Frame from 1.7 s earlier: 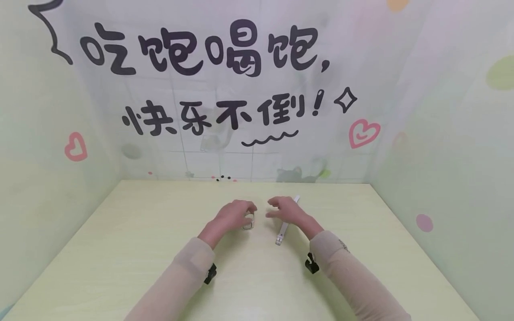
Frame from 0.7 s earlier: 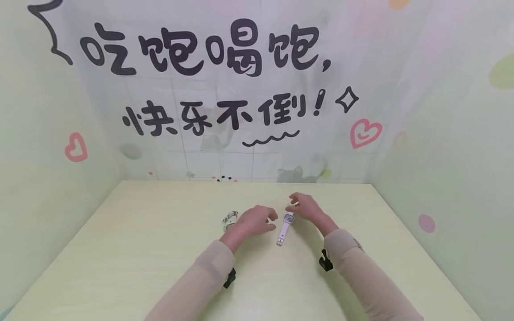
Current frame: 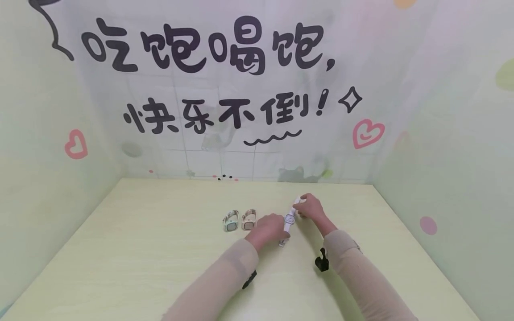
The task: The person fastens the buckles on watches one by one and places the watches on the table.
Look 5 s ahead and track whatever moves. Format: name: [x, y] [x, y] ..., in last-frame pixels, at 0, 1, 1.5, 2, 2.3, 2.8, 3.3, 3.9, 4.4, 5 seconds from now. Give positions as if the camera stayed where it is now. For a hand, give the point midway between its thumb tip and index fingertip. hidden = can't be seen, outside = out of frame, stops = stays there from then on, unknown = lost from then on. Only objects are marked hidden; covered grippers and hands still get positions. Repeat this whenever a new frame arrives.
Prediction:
white wristwatch: [290, 219] [289, 210] [285, 202] [281, 198] [276, 199] [268, 202] [261, 207] [258, 208] [258, 210] [259, 212]
left hand: [277, 236] [273, 228] [261, 211] [250, 200] [244, 193] [237, 186] [237, 184] [238, 183] [242, 187] [245, 191]
right hand: [291, 202] [289, 195] [292, 189] [289, 185] [283, 185] [274, 186] [263, 192] [256, 196] [254, 199] [253, 202]

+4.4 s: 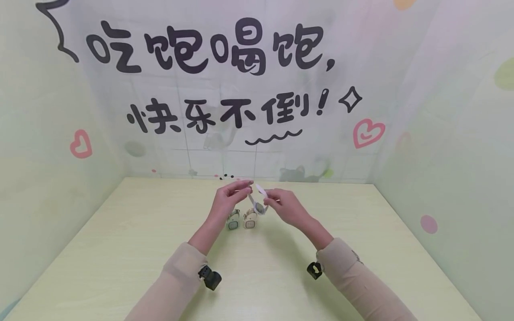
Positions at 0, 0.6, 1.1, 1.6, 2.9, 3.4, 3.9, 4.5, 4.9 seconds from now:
left hand: [244, 185] [247, 189] [248, 191] [253, 195] [255, 203] [254, 200] [252, 199] stops

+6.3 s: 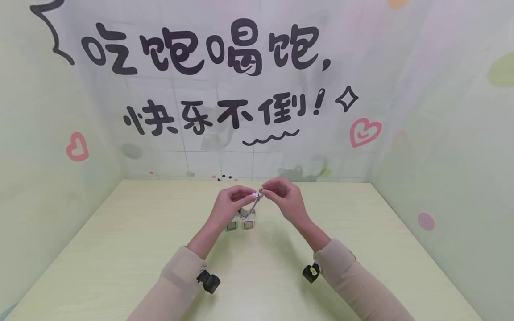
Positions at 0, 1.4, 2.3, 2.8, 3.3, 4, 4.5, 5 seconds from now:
white wristwatch: [246, 210] [248, 208] [247, 207] [250, 209] [249, 205] [247, 205] [251, 208] [257, 207]
right hand: [255, 189] [252, 195] [248, 195] [244, 200] [249, 196] [248, 198] [250, 196] [254, 196]

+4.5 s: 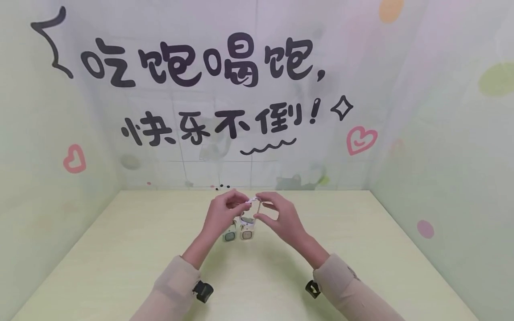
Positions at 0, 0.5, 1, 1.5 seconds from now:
white wristwatch: [249, 218] [255, 216] [262, 214] [262, 222]
left hand: [243, 203] [246, 201] [251, 207] [250, 220]
right hand: [248, 206] [252, 206] [258, 205] [256, 216]

